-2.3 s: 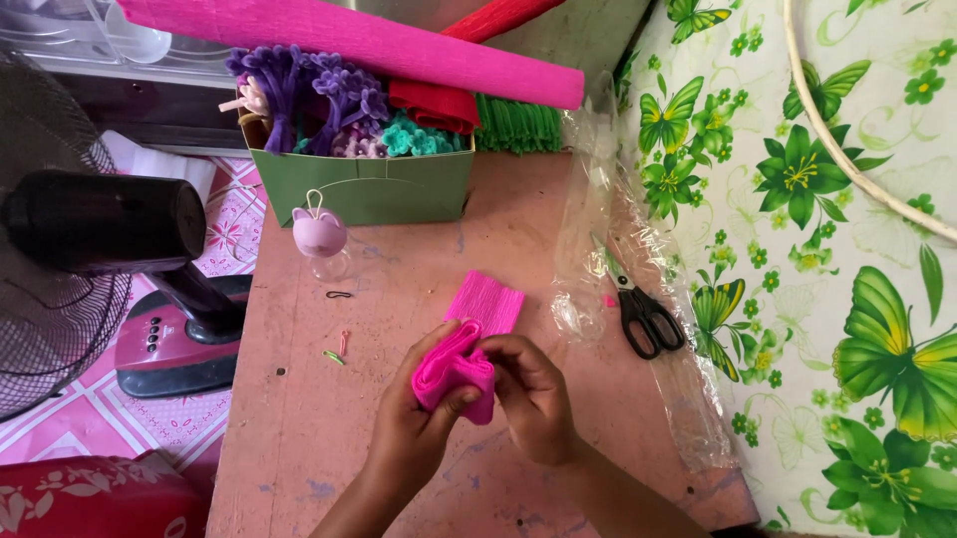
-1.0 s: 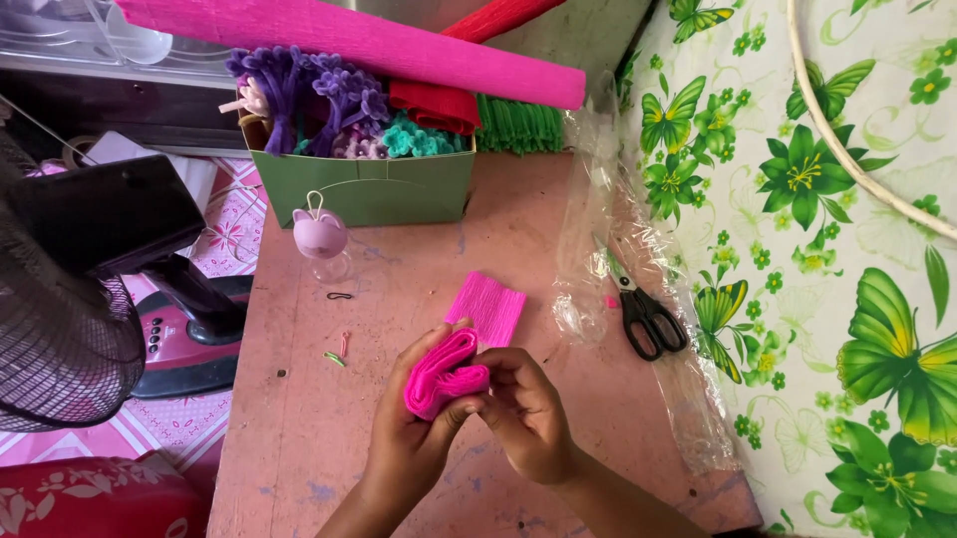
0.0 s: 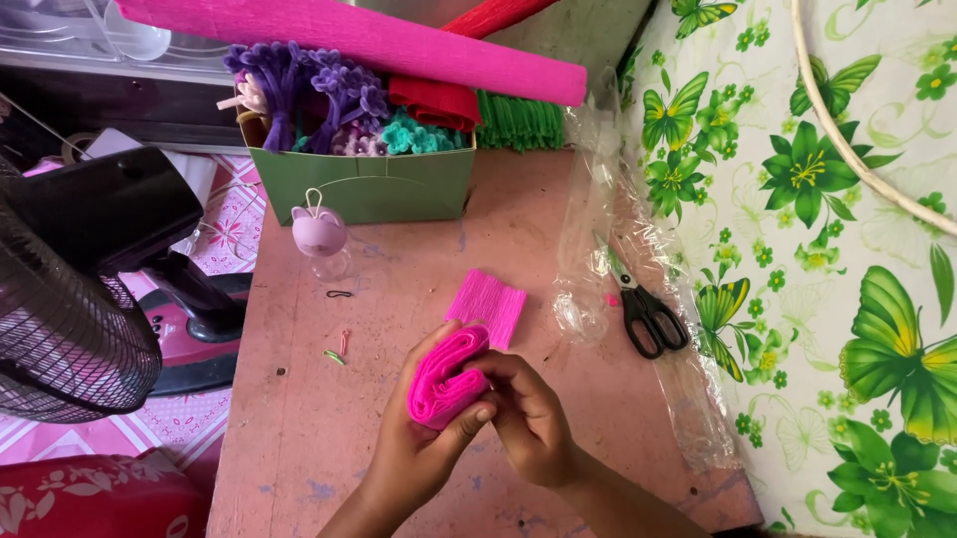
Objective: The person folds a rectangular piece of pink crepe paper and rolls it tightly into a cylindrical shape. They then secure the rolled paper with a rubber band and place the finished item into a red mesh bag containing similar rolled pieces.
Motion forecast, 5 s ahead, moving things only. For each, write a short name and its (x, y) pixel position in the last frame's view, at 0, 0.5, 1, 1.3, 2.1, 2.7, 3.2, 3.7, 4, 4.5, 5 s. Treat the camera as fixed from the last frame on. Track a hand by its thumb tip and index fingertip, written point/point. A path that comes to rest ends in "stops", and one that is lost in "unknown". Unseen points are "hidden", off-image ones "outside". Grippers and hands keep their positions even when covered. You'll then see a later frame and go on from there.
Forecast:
rolled strip of pink crepe paper: (446, 380) (440, 389) (433, 387) (435, 390) (442, 393) (441, 388) (445, 407) (454, 417) (438, 405) (414, 382) (440, 373)
left hand: (488, 408)/(453, 327) (503, 429)/(447, 319) (493, 425)/(432, 314) (494, 423)/(433, 315) (499, 417)/(449, 321) (480, 404)/(452, 322) (503, 439)/(460, 327) (507, 443)/(473, 334) (477, 421)/(472, 342) (422, 406)/(419, 307) (471, 396)/(442, 325)
right hand: (485, 399)/(471, 369) (481, 408)/(441, 374) (474, 413)/(447, 403) (477, 403)/(459, 382) (475, 403)/(476, 389) (473, 414)/(456, 395) (464, 414)/(458, 403) (456, 420)/(472, 411) (470, 413)/(482, 428) (452, 408)/(440, 369) (458, 380)/(445, 339)

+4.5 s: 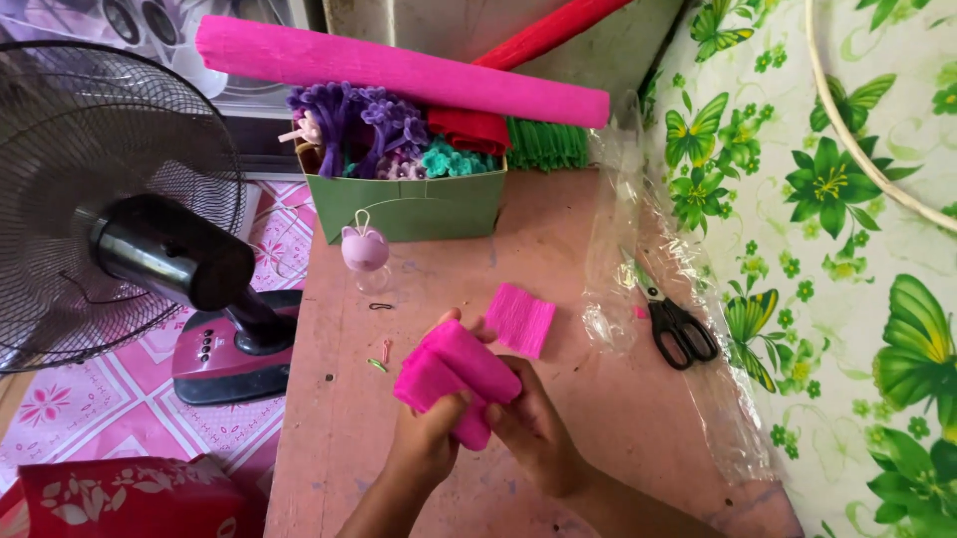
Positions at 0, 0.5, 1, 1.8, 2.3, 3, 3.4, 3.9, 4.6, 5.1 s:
rolled strip of pink crepe paper: (456, 383) (478, 377) (495, 371) (486, 373) (491, 377) (507, 382) (510, 384) (504, 383) (472, 374) (499, 360)
left hand: (464, 404)/(458, 314) (508, 396)/(480, 330) (509, 382)/(461, 320) (478, 373)/(469, 360) (465, 383)/(472, 364) (484, 384)/(491, 354) (485, 392)/(484, 350) (480, 383)/(489, 375) (445, 383)/(454, 383) (490, 375)/(487, 355)
right hand: (491, 406)/(479, 371) (494, 384)/(480, 346) (512, 377)/(511, 352) (514, 372)/(496, 346) (510, 371)/(505, 358) (523, 372)/(521, 367) (535, 379)/(534, 372) (526, 385)/(519, 365) (508, 404)/(514, 383) (528, 373)/(528, 365)

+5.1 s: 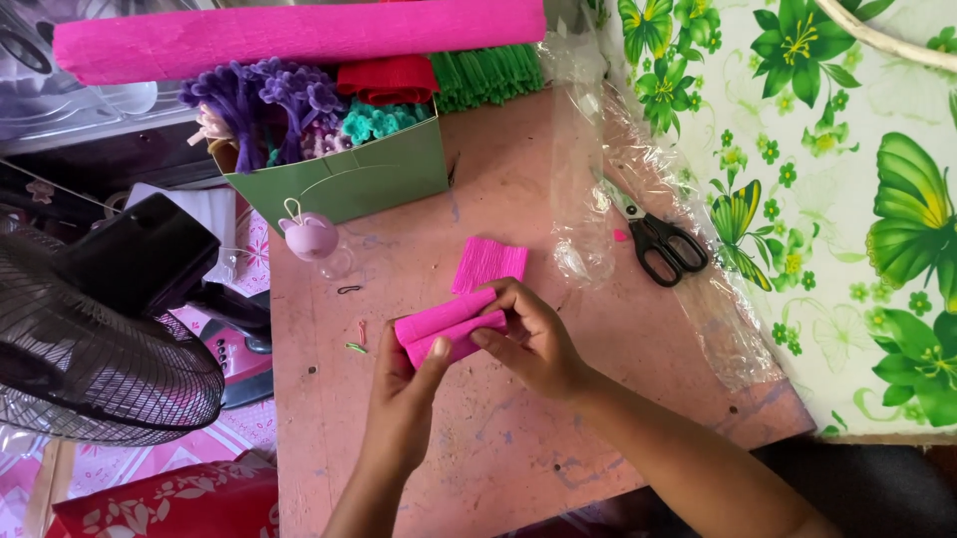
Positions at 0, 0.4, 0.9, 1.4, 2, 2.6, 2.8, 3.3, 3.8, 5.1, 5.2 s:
rolled strip of pink crepe paper: (450, 326) (455, 334) (460, 339) (454, 346) (460, 351) (449, 404) (425, 402) (441, 388) (435, 359) (262, 345) (269, 341)
left hand: (442, 343)/(442, 322) (447, 339)/(441, 335) (462, 343)/(450, 322) (446, 343)/(445, 325) (441, 351)/(457, 346) (502, 396)/(477, 381) (480, 390)/(458, 384) (494, 395)/(479, 389) (473, 360)/(444, 322) (318, 326)/(288, 358) (319, 332)/(293, 345)
right hand: (480, 334)/(482, 325) (478, 333)/(481, 278) (479, 329)/(474, 316) (471, 340)/(460, 322) (476, 347)/(478, 343) (473, 373)/(494, 366) (482, 377)/(447, 344) (444, 410)/(410, 381) (482, 322)/(471, 323) (392, 325)/(374, 313) (389, 320)/(394, 324)

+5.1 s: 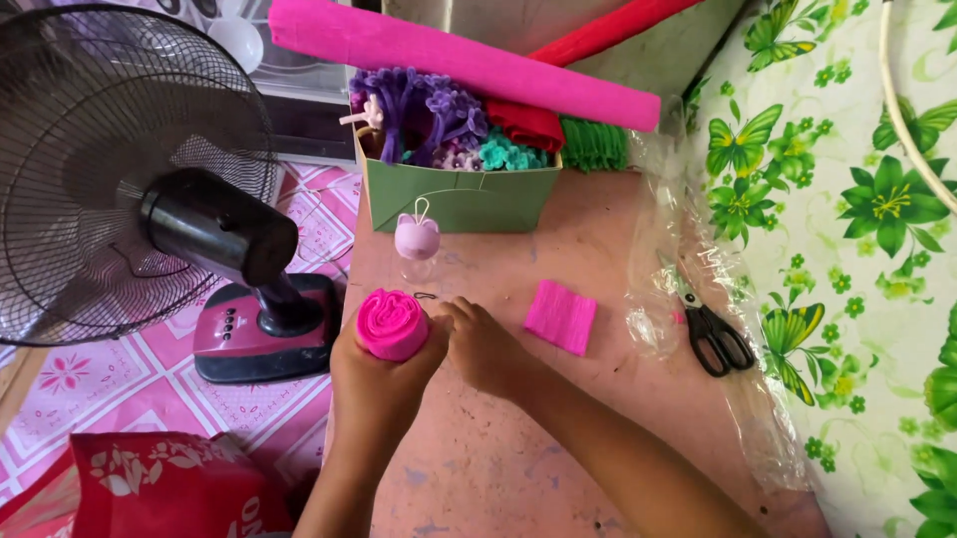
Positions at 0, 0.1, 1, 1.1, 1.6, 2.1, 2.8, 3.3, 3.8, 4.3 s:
rolled strip of pink crepe paper: (392, 326) (397, 323) (463, 346) (479, 352) (501, 370) (487, 359) (494, 399) (503, 401) (512, 392) (501, 370)
pink-orange rubber band: hidden hidden (498, 357) (512, 357) (535, 353) (537, 347) (512, 377) (512, 396) (516, 385) (488, 368)
left hand: (447, 322)/(412, 345) (445, 328)/(417, 334) (488, 363)/(476, 358) (509, 369)/(491, 368) (517, 377)/(495, 380) (514, 380)/(495, 377) (477, 405)/(475, 381) (478, 407)/(497, 326) (473, 389)/(486, 388) (490, 374)/(485, 366)
right hand: (457, 341)/(439, 326) (457, 336)/(459, 342) (506, 360)/(501, 365) (513, 367)/(504, 368) (530, 353)/(523, 362) (561, 364)/(566, 366) (495, 433)/(495, 375) (501, 418)/(502, 381) (501, 417)/(508, 364) (528, 383)/(512, 370)

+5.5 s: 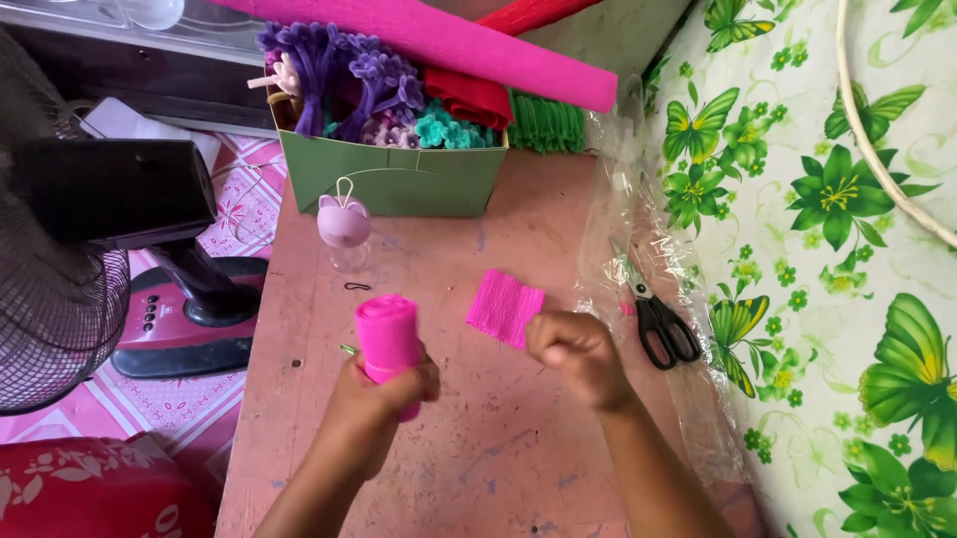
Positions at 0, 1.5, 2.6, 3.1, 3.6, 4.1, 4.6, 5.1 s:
rolled strip of pink crepe paper: (389, 353) (450, 380) (447, 367) (459, 370) (464, 370) (446, 408) (442, 401) (467, 387)
pink-orange rubber band: (392, 366) (454, 385) (463, 361) (472, 368) (483, 372) hidden hidden hidden
left hand: (433, 382)/(423, 377) (414, 375)/(423, 377) (460, 388)/(441, 346) (473, 392)/(466, 350) (503, 444)/(451, 317) (512, 394)/(503, 372) (512, 409)/(489, 360) (479, 372)/(469, 343)
right hand: (543, 355)/(558, 365) (444, 403)/(445, 365) (472, 369)/(447, 348) (479, 356)/(454, 356) (499, 342)/(455, 351) (479, 380)/(447, 378) (466, 373)/(442, 358) (472, 336)/(455, 345)

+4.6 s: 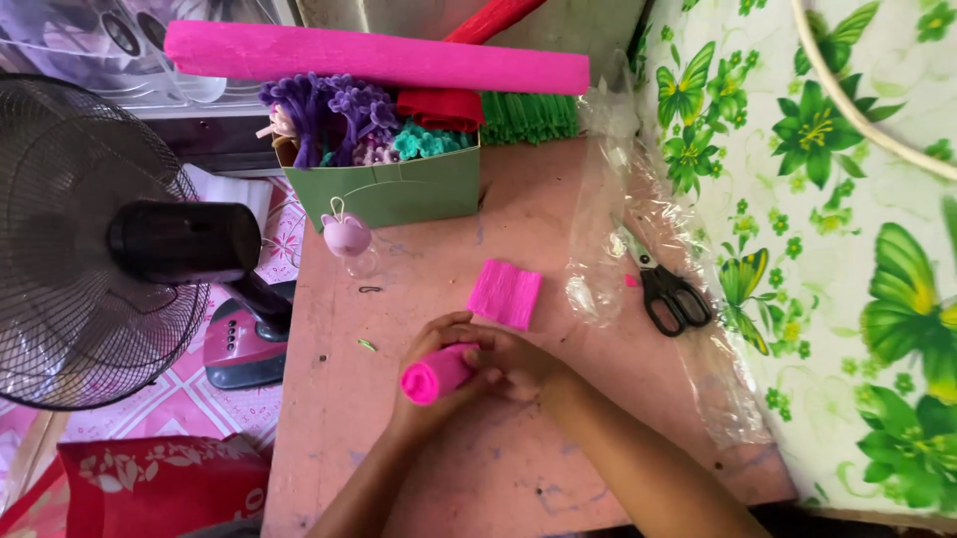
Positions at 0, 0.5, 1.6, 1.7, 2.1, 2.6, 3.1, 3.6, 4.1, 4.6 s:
rolled strip of pink crepe paper: (438, 375) (474, 365) (442, 375) (435, 375) (441, 383) outside hidden hidden hidden hidden
red floral tote bag: (153, 490) (153, 490) (153, 490) (153, 490) (153, 490) (153, 490) outside outside outside outside
left hand: (497, 376)/(473, 335) (487, 353)/(473, 327) (460, 375)/(427, 353) (451, 378)/(419, 357) (465, 400)/(433, 362) outside outside outside outside outside
right hand: (460, 350)/(441, 340) (468, 319)/(457, 329) (486, 305)/(466, 315) (479, 312)/(456, 322) (479, 321)/(461, 327) (455, 342)/(436, 346) (466, 323)/(446, 328) (466, 322)/(451, 326) (462, 331)/(447, 334) (467, 331)/(451, 333)

